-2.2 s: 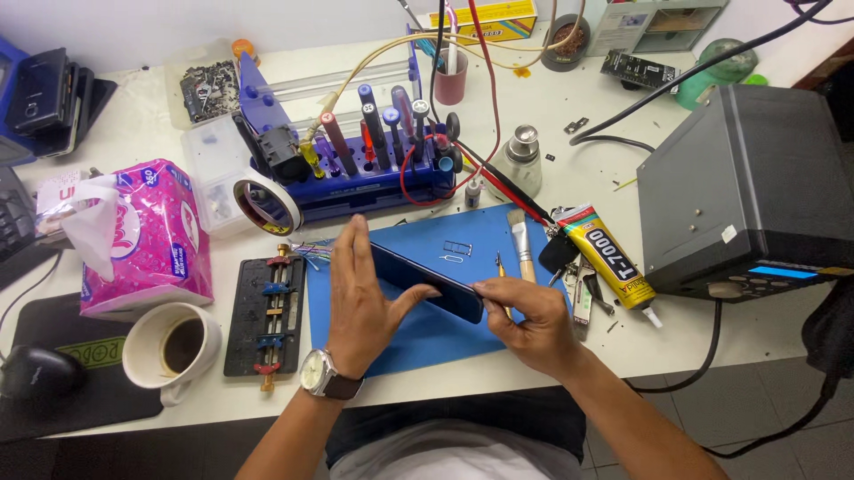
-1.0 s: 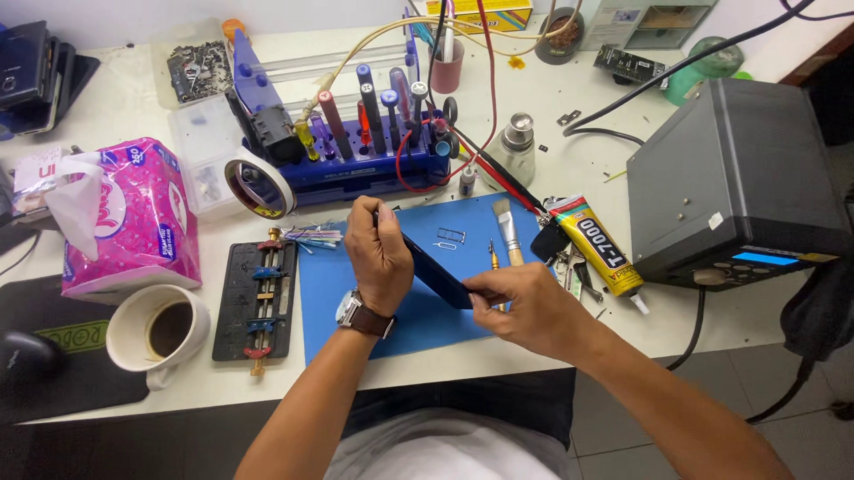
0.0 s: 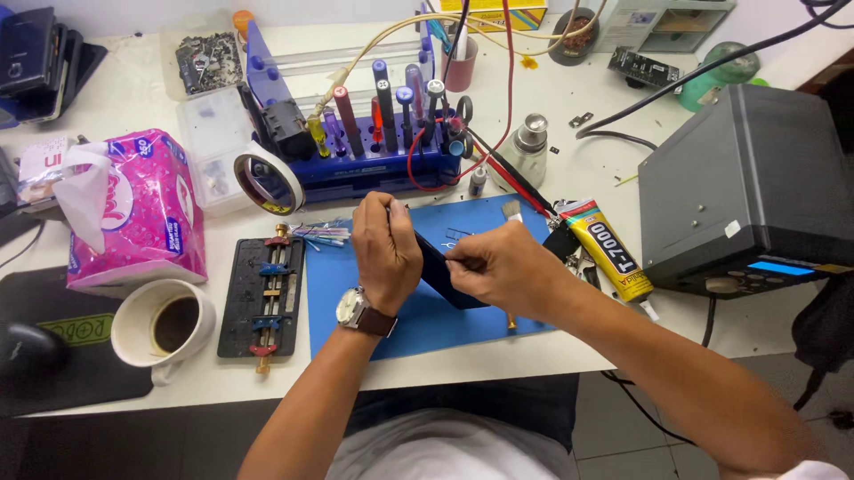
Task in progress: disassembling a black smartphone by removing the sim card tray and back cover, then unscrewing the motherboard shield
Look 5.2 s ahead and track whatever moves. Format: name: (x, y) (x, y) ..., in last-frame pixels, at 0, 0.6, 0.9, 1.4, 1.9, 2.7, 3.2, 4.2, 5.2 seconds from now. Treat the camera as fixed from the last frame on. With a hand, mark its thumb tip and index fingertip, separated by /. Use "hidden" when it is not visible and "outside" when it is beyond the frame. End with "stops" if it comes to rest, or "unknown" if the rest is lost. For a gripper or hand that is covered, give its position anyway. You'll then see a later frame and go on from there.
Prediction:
black smartphone body: (435, 269) (431, 273) (424, 263) (431, 248) (411, 271) (407, 264) (401, 268) (419, 256) (422, 268)
black phone back cover: (438, 267) (435, 269) (426, 257) (434, 242) (414, 268) (409, 261) (404, 264) (421, 251) (425, 264)
left hand: (393, 203)/(401, 214) (379, 205)/(387, 214) (358, 203)/(371, 211) (417, 225)/(347, 195) (411, 253)/(337, 221) (434, 274)/(345, 218) (426, 284)/(344, 229) (417, 258)/(359, 205) (422, 273)/(366, 213)
right hand: (450, 264)/(450, 273) (468, 248)/(456, 259) (481, 269)/(469, 267) (498, 284)/(479, 259) (476, 299)/(449, 280) (472, 311)/(453, 281) (472, 309)/(449, 285) (483, 293)/(469, 268) (478, 312)/(466, 285)

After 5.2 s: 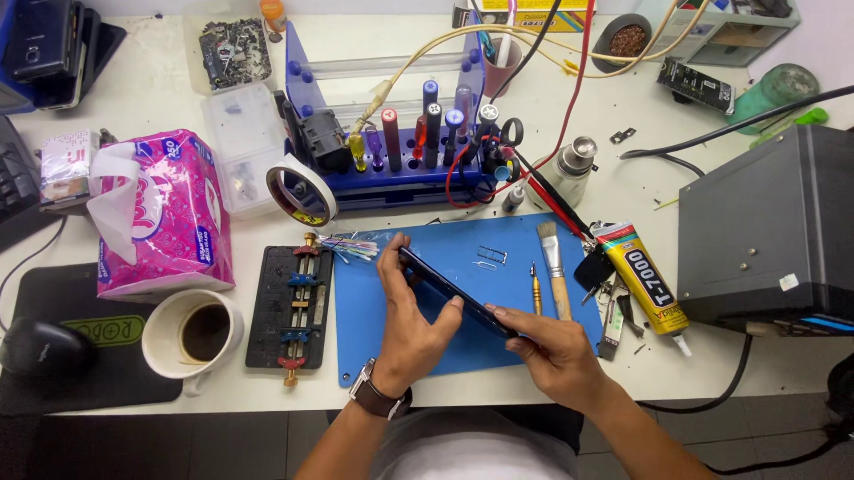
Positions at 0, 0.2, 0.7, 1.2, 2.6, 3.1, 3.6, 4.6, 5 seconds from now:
left hand: (456, 303)/(401, 237) (453, 305)/(402, 247) (455, 299)/(400, 243) (443, 286)/(413, 240) (467, 298)/(414, 224) (467, 300)/(413, 225) (468, 292)/(414, 224) (473, 300)/(428, 227) (467, 294)/(427, 227)
right hand: (509, 343)/(499, 316) (512, 340)/(496, 316) (514, 333)/(495, 311) (515, 340)/(499, 316) (503, 307)/(485, 290) (486, 300)/(465, 283) (487, 297)/(467, 286) (491, 302)/(476, 285) (488, 303)/(475, 288)

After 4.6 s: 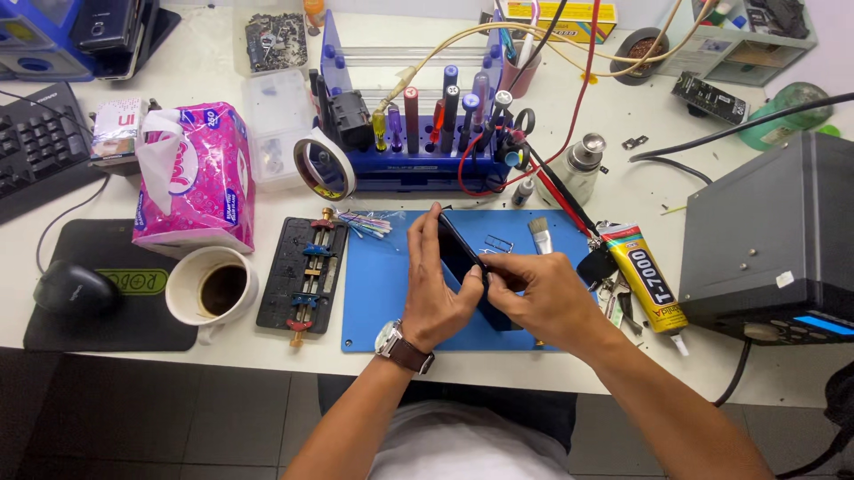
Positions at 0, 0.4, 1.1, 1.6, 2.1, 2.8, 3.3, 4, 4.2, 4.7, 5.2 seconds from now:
black smartphone body: (468, 264) (464, 263) (469, 278) (464, 275) (462, 258) (447, 265) (441, 266) (440, 262) (438, 262) (435, 261) (431, 259)
black phone back cover: (472, 260) (468, 259) (473, 274) (467, 271) (466, 256) (449, 260) (443, 261) (444, 259) (442, 258) (438, 256) (435, 254)
left hand: (474, 275)/(437, 202) (470, 269)/(437, 203) (444, 248)/(439, 217) (430, 240)/(433, 225) (440, 254)/(423, 203) (464, 281)/(454, 238) (460, 284)/(453, 247) (460, 278)/(451, 241) (451, 273)/(441, 238) (444, 271)/(441, 241) (442, 267)/(438, 240)
right hand: (491, 279)/(479, 263) (489, 278)/(478, 265) (486, 281)/(473, 267) (488, 280)/(473, 262) (489, 306)/(480, 266) (471, 309)/(463, 270) (469, 316)/(458, 277) (471, 313)/(457, 266) (484, 321)/(466, 278) (486, 305)/(463, 275) (486, 301)/(464, 271)

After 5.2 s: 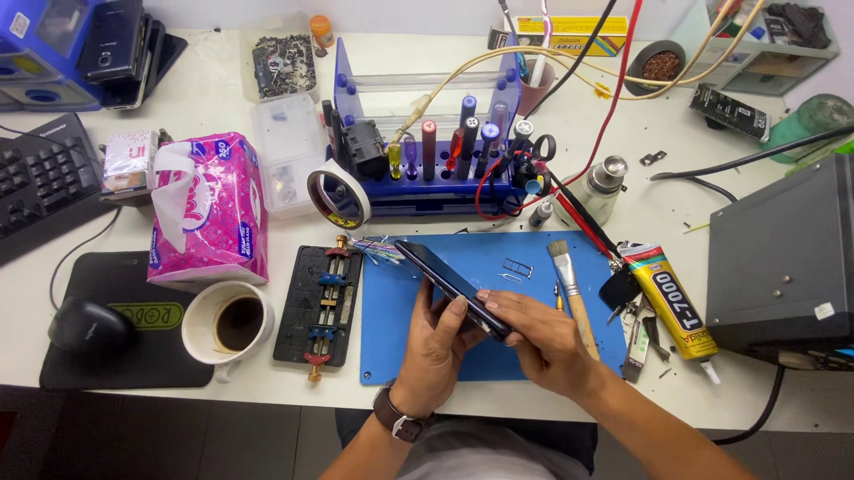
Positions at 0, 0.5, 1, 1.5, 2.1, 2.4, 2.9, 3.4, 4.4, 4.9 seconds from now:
black smartphone body: (451, 291) (455, 297) (452, 293) (456, 296) (444, 283) (403, 280) (409, 280) (397, 286) (430, 293) (431, 308)
black phone back cover: (455, 285) (459, 291) (456, 288) (460, 291) (447, 280) (406, 276) (412, 276) (400, 282) (433, 288) (432, 298)
left hand: (462, 298)/(455, 268) (463, 307)/(463, 281) (455, 299)/(460, 284) (442, 291)/(468, 295) (422, 303)/(399, 252) (393, 281)/(355, 241) (401, 283)/(359, 242) (389, 288)/(364, 248) (412, 292)/(381, 251) (411, 311)/(402, 270)
right hand: (511, 337)/(486, 304) (508, 350)/(487, 323) (509, 341)/(486, 315) (506, 349)/(486, 318) (460, 312)/(455, 279) (436, 285)/(412, 277) (441, 299)/(427, 286) (431, 299)/(407, 278) (482, 317)/(460, 293) (465, 324)/(452, 304)

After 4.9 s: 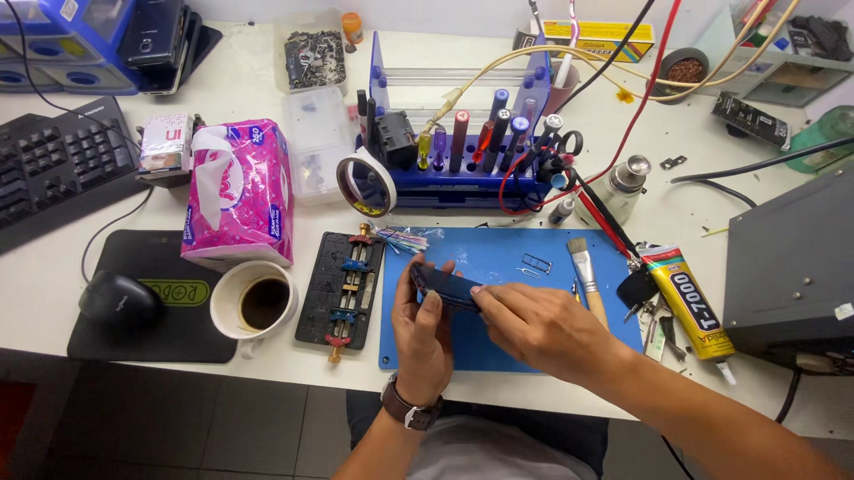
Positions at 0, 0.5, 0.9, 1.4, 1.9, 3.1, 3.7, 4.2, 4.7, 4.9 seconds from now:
black smartphone body: (454, 296) (438, 298) (479, 332) (472, 307) (482, 314) (472, 307) (465, 320) (467, 317) (467, 308) (467, 308)
black phone back cover: (455, 287) (435, 288) (464, 281) (472, 294) (487, 299) (491, 272) (479, 298) (483, 296) (494, 268) (502, 263)
left hand: (435, 297)/(425, 260) (442, 306)/(429, 266) (441, 314)/(434, 274) (436, 296)/(430, 267) (427, 291)/(420, 265) (409, 284)/(410, 258) (405, 287)/(409, 259) (405, 282)/(413, 256) (401, 285)/(411, 256) (400, 288)/(410, 259)
right hand: (487, 313)/(475, 292) (451, 318)/(443, 293) (471, 290)/(462, 271) (480, 286)/(460, 276) (518, 314)/(494, 297) (526, 285)/(501, 282) (508, 364)/(494, 292) (520, 358)/(499, 287) (539, 289)/(522, 277) (540, 274)/(529, 265)

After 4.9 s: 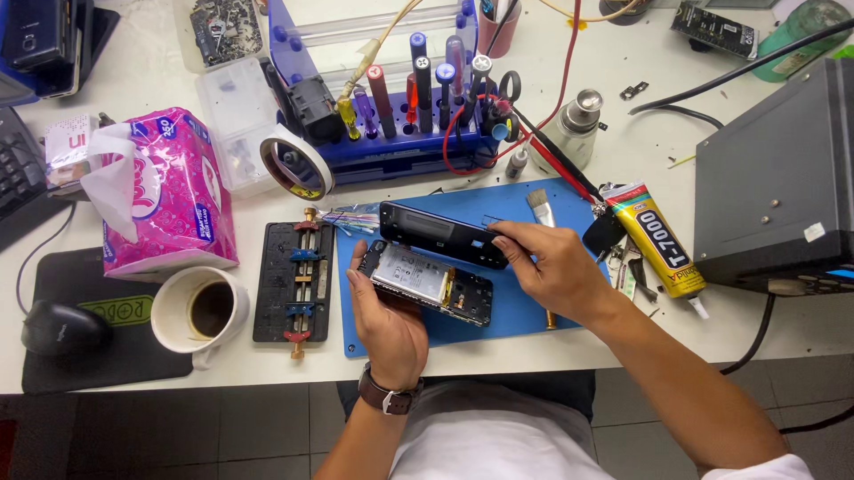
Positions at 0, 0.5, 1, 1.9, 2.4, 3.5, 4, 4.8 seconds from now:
black smartphone body: (427, 284) (421, 292) (415, 295) (409, 304) (403, 303) (407, 304) (401, 305) (407, 294)
black phone back cover: (444, 236) (455, 211) (461, 223) (430, 257) (430, 257) (430, 257) (425, 260) (438, 223)
SIM card tray: (495, 221) hidden hidden (490, 221) (451, 255) stops
metal SIM ejector pin: hidden hidden hidden hidden (475, 230) (450, 251) stops
left hand: (351, 275)/(361, 240) (340, 281)/(356, 246) (334, 285)/(353, 251) (327, 290)/(349, 257) (325, 289)/(344, 257) (327, 287)/(347, 254) (322, 289)/(343, 258) (330, 276)/(351, 247)
right hand: (497, 238)/(485, 229) (505, 196)/(498, 188) (513, 193)/(502, 187) (502, 227)/(501, 215) (482, 230)/(479, 227) (515, 223)/(525, 217) (467, 296)/(453, 236) (475, 260)/(468, 208)

